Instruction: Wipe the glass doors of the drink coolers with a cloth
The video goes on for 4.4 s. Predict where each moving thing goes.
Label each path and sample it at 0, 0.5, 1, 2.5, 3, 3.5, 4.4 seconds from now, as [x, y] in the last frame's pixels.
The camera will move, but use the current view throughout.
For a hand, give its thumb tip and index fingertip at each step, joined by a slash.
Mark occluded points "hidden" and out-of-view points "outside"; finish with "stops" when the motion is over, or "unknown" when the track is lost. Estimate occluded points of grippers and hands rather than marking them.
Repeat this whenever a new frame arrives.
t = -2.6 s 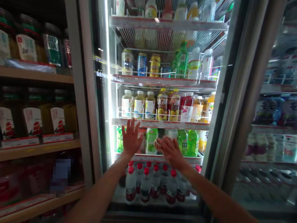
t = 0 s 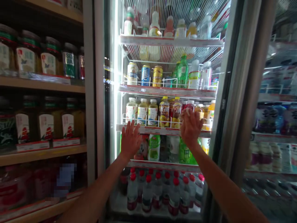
light patterned cleaning cloth: [187, 116] [188, 111] [149, 105] [133, 131] [163, 132] [186, 123] [202, 163]
left hand: [141, 136]/[139, 124] [135, 141]/[135, 130] [118, 144]/[118, 133] [114, 139]/[111, 126] [142, 137]/[140, 125] [155, 141]/[156, 130] [163, 172]/[166, 159]
right hand: [181, 123]/[183, 112] [182, 119]/[185, 107] [149, 116]/[145, 105] [135, 137]/[125, 131] [165, 137]/[157, 131] [184, 131]/[179, 122] [199, 170]/[198, 159]

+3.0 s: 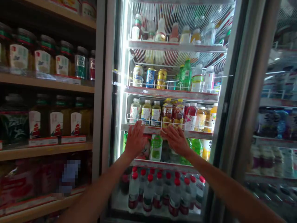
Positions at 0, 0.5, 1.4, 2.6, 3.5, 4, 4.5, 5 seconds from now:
light patterned cleaning cloth: [167, 132] [189, 125] [203, 164] [163, 168] outside outside outside [143, 203]
left hand: [146, 137]/[145, 124] [159, 141]/[160, 130] [166, 171]/[169, 159] [163, 165]/[163, 159] [174, 215]/[181, 205] outside/[158, 218] [149, 216]/[151, 214] [141, 201]/[145, 186]
right hand: [168, 137]/[161, 131] [187, 132]/[182, 123] [201, 171]/[200, 160] [169, 176]/[165, 161] outside/[164, 200] outside/[160, 209] outside [149, 198]/[140, 195]

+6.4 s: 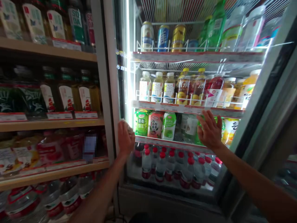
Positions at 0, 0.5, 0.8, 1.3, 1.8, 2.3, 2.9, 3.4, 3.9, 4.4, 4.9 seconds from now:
light patterned cleaning cloth: [127, 129] [130, 133] [149, 134] [131, 121] [131, 111] [156, 107] [174, 140] hidden hidden hidden hidden
left hand: [139, 131]/[134, 120] [140, 137]/[135, 127] [150, 143]/[153, 134] [140, 126]/[136, 115] [139, 116]/[133, 104] [160, 114]/[160, 102] [173, 142]/[181, 135] [171, 143]/[179, 138] [183, 135]/[190, 128] [193, 135]/[201, 128] [206, 127]/[214, 117]
right hand: [198, 126]/[196, 115] [197, 126]/[196, 114] [197, 126]/[196, 115] [197, 126]/[196, 115] [196, 126]/[196, 115] [203, 130]/[206, 118] [212, 141]/[216, 129] [215, 146]/[219, 133] [215, 145]/[220, 132] [227, 147]/[233, 133] [234, 153]/[241, 139]

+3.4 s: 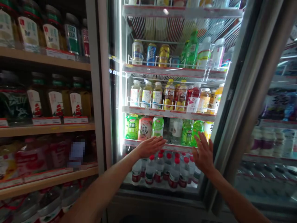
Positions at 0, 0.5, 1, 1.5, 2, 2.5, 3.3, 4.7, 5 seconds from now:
light patterned cleaning cloth: hidden hidden hidden hidden hidden [181, 135] [214, 121] [215, 141] [197, 143]
left hand: [158, 145]/[165, 141] [168, 137]/[174, 131] [177, 137]/[183, 130] [187, 129]/[192, 121] [188, 136]/[195, 130] [181, 144]/[183, 131] [156, 139]/[153, 125] [157, 149]/[153, 135] [155, 148]/[153, 135]
right hand: [194, 146]/[195, 134] [194, 145]/[196, 134] [203, 146]/[206, 134] [208, 150]/[211, 139] [212, 153]/[214, 141] [181, 148]/[181, 137] [201, 124]/[213, 115] [200, 144]/[208, 135] [191, 147]/[193, 138]

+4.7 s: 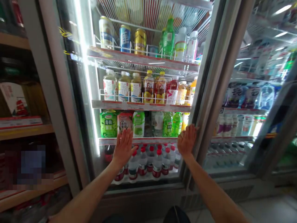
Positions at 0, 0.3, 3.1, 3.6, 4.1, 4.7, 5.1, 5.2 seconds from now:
light patterned cleaning cloth: [190, 131] [175, 134] [123, 135] [106, 120] [87, 153] [95, 117] [102, 100] [105, 106]
right hand: [177, 135]/[184, 126] [170, 139]/[171, 130] [125, 140]/[115, 135] [106, 134]/[95, 128] [87, 157]/[76, 155] [93, 134]/[84, 127] [99, 118]/[91, 108] [102, 124]/[94, 116]

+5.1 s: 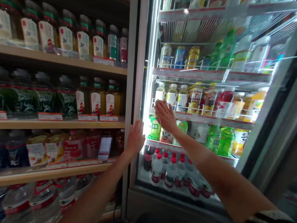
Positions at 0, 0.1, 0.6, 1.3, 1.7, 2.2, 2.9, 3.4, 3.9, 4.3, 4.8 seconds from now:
light patterned cleaning cloth: [160, 107] [162, 112] [170, 134] [202, 127] [206, 134] [213, 137] [229, 148] [250, 156] [261, 157] [262, 143] [235, 128]
left hand: [142, 135]/[144, 123] [143, 133]/[145, 121] [154, 136]/[157, 124] [172, 139]/[173, 127] [178, 145]/[178, 132] [185, 148]/[186, 134] [192, 147]/[195, 134] [195, 150]/[200, 137] [196, 147]/[200, 133] [192, 135]/[193, 120] [187, 133]/[187, 120]
right hand: [156, 121]/[152, 113] [158, 127]/[153, 119] [171, 140]/[165, 133] [194, 137]/[192, 127] [200, 142]/[197, 132] [208, 145]/[206, 135] [224, 150]/[225, 140] [241, 157]/[251, 148] [245, 157]/[259, 149] [248, 143]/[260, 133] [228, 135]/[231, 124]

